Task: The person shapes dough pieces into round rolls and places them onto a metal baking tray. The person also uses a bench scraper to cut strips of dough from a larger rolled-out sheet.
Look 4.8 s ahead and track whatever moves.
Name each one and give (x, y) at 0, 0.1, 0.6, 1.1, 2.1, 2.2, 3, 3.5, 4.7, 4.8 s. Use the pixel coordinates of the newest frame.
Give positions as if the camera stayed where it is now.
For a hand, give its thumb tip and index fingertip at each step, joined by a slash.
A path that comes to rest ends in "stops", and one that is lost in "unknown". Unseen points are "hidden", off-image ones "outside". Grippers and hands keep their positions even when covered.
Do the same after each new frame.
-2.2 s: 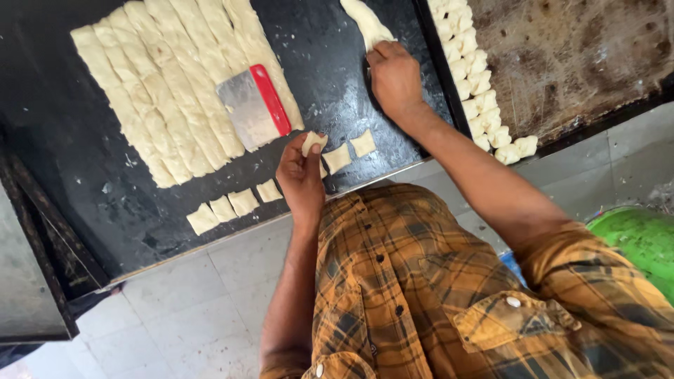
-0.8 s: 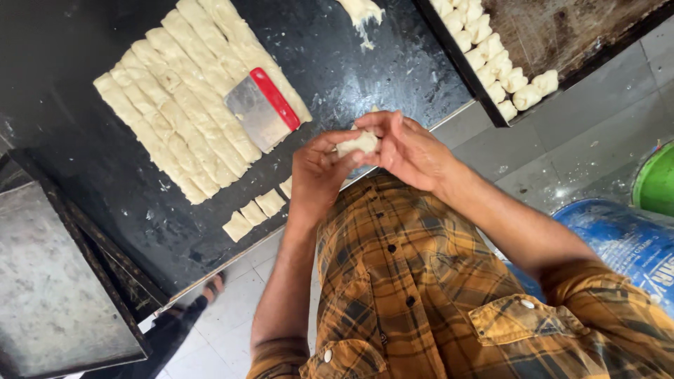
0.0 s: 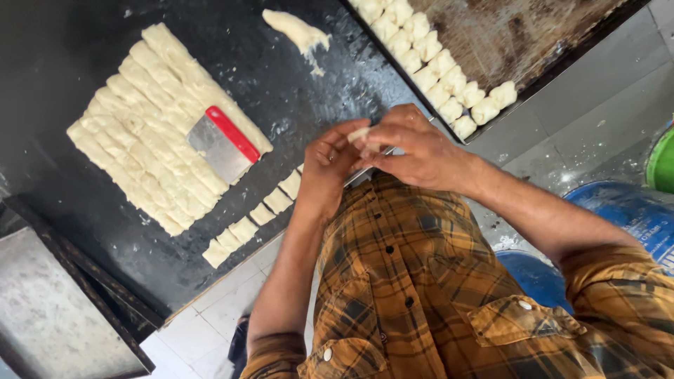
dough piece 1: (361, 137) (375, 136) (489, 98) (514, 39) stops
dough piece 2: (343, 145) (343, 145) (343, 145) (333, 149) (311, 159) (304, 164) (299, 149) (302, 158) (365, 132) (382, 120)
elongated dough scrap: (297, 31) (297, 31) (297, 31) (297, 31) (308, 14) (306, 11) (324, 4) stops
left hand: (355, 140)/(367, 126) (370, 147)/(380, 127) (465, 82)/(469, 58) (380, 113)/(382, 97) (296, 161)/(296, 150) (285, 164)/(286, 152) (280, 167)/(277, 143) (279, 175)/(268, 150) (354, 126)/(366, 116) (374, 122)/(384, 107)
right hand: (372, 159)/(361, 140) (377, 150)/(365, 109) (509, 94)/(497, 76) (542, 74)/(548, 41) (328, 21)/(319, 18) (324, 26)/(319, 25) (288, 160)/(273, 159) (287, 183)/(273, 176) (367, 149)/(364, 137) (384, 132)/(378, 108)

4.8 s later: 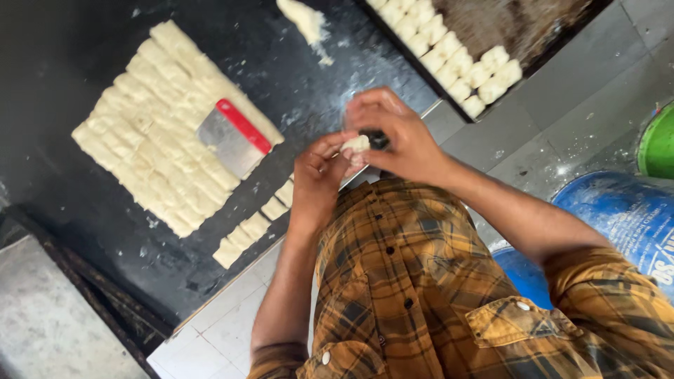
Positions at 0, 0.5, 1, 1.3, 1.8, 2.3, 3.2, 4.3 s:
dough piece 2: (356, 145) (443, 87) (450, 57) stops
dough piece 3: (307, 175) (307, 175) (316, 163) (321, 155) (306, 163) (276, 155) (270, 171) (283, 172)
elongated dough scrap: (303, 20) (303, 20) (303, 20) (303, 20) (303, 20) (280, 11) (284, 33) (284, 33)
left hand: (348, 148)/(357, 134) (403, 93)/(395, 69) (291, 152)/(287, 135) (239, 200)/(236, 185) (292, 168)/(300, 157) (260, 154)/(256, 146) (267, 181)/(250, 158) (270, 184)/(270, 158)
right hand: (358, 159)/(350, 136) (451, 85)/(439, 69) (458, 50)/(455, 30) (324, 155)/(316, 145) (303, 138)/(296, 136) (288, 42)/(282, 35) (269, 180)/(255, 177) (290, 204)/(270, 178)

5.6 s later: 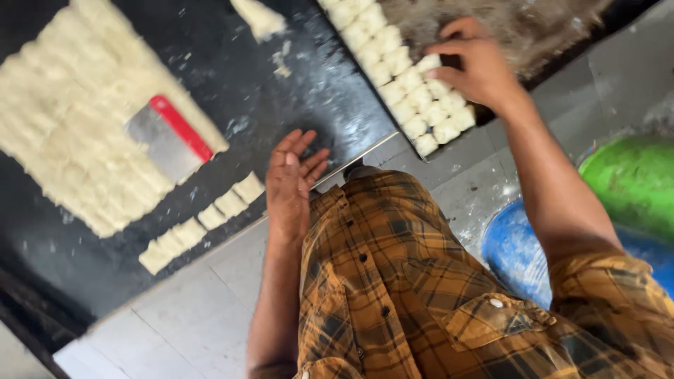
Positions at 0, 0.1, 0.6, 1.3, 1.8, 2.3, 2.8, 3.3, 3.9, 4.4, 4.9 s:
dough piece 3: (429, 66) (410, 41) stops
dough piece 4: (249, 188) (253, 188) (273, 186) (203, 169) (193, 160) (166, 193) (158, 207) (162, 193) (164, 162) (210, 117) (263, 111)
elongated dough scrap: (259, 17) (259, 17) (250, 16) (235, 14) (132, 55) stops
left hand: (288, 154)/(296, 131) (235, 172)/(241, 153) (245, 196)/(244, 178) (203, 170)/(194, 157) (198, 158)/(193, 141) (181, 184)/(168, 159) (160, 210)/(168, 190) (173, 198)/(173, 172) (170, 165)/(171, 141) (200, 131)/(210, 112) (261, 123)/(271, 100)
right hand: (433, 71)/(433, 45) (415, 68)/(416, 47) (276, 193)/(267, 170) (265, 28)/(259, 27) (215, 143)/(198, 132) (175, 187)/(159, 183) (166, 208)/(148, 167) (172, 208)/(153, 195) (200, 177)/(190, 174) (249, 115)/(243, 96) (257, 111)/(241, 59)

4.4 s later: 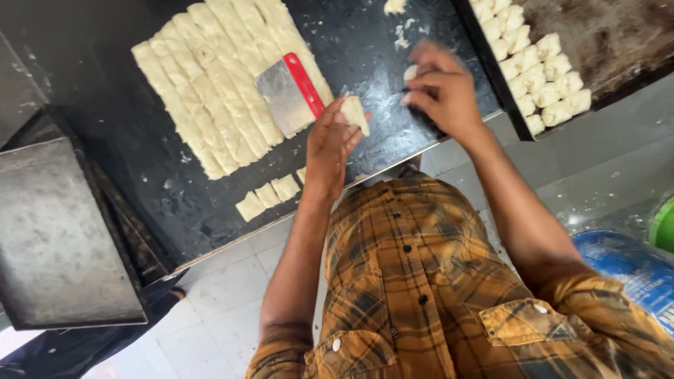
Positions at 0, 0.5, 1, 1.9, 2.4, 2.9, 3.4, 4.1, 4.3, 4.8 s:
dough piece 4: (354, 114) (410, 115) outside (501, 49) stops
dough piece 5: (317, 179) (317, 179) (317, 179) (317, 179) (338, 187) (312, 166) (323, 160) (325, 157) (328, 168) (329, 162)
elongated dough scrap: (395, 6) (395, 6) (395, 6) hidden hidden (386, 19) (384, 28) (385, 16) stops
tiny dough bit: (411, 74) hidden hidden (363, 100) stops
left hand: (341, 127)/(346, 111) (407, 124)/(419, 102) (613, 15)/outside (306, 193)/(321, 182) (322, 195)/(317, 181) (314, 170)/(309, 162) (322, 163)/(314, 150) (320, 162)/(324, 141) (328, 175)/(315, 144) (316, 174)/(326, 152)
right hand: (399, 114)/(399, 96) (419, 110)/(407, 62) (606, 2)/outside (390, 138)/(378, 107) (340, 190)/(338, 177) (389, 19)/(384, 10) (387, 44)/(383, 38) (333, 168)/(326, 156) (337, 170)/(323, 151) (323, 175)/(313, 159)

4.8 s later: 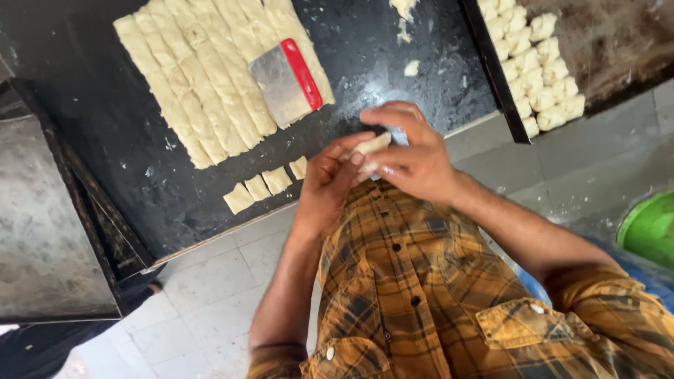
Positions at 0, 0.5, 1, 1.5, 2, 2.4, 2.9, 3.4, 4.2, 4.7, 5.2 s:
dough piece 5: (372, 146) (365, 147) (425, 119) (519, 33) outside stops
dough piece 6: (299, 167) (299, 167) (299, 167) (299, 167) (299, 167) (318, 151) (354, 119) (360, 47) (391, 10) (408, 35) (380, 55)
elongated dough scrap: (403, 6) (403, 6) (403, 6) (403, 6) (403, 6) (403, 6) (403, 6) outside hidden hidden hidden
left hand: (355, 159)/(367, 135) (369, 157)/(359, 138) (420, 128)/(435, 102) (511, 34)/(485, 11) (428, 108)/(430, 97) (311, 189)/(303, 176) (353, 126)/(356, 113) (376, 58)/(371, 40) (415, 13)/outside (418, 27)/(430, 0) (400, 46)/(389, 9)
right hand: (366, 160)/(362, 141) (374, 140)/(366, 131) (424, 131)/(418, 99) (533, 33)/(524, 13) outside (337, 149)/(330, 132) (376, 121)/(364, 90) outside outside (435, 24)/outside (406, 23)/(397, 6)

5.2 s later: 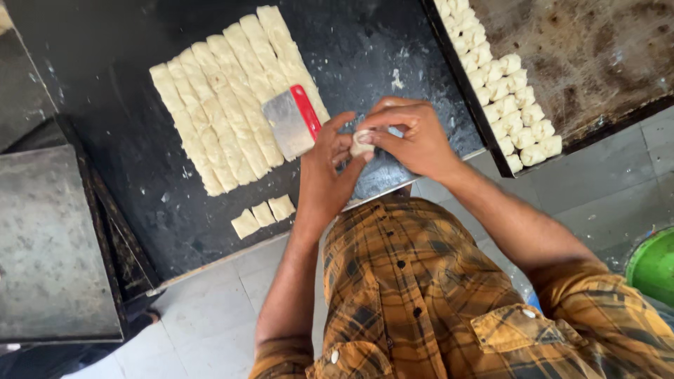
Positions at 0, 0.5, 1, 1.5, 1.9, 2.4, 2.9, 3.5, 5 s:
dough piece 6: (362, 143) (395, 143) (458, 129) (487, 65) (528, 47) stops
dough piece 7: (281, 207) (281, 207) (281, 207) (281, 207) (281, 207) (303, 225) (294, 208) (326, 186) (342, 151)
left hand: (368, 155)/(359, 128) (396, 143)/(406, 127) (455, 122)/(462, 106) (360, 181)/(364, 168) (250, 269)/(246, 254) (300, 224)/(303, 213) (295, 212)/(295, 199) (326, 193)/(324, 171) (343, 159)/(353, 143)
right hand: (370, 141)/(363, 130) (416, 146)/(412, 120) (500, 116)/(493, 103) (522, 48)/(512, 40) (331, 205)/(323, 192) (321, 196)/(316, 186) (329, 157)/(324, 153) (339, 192)/(329, 188) (344, 174)/(340, 163)

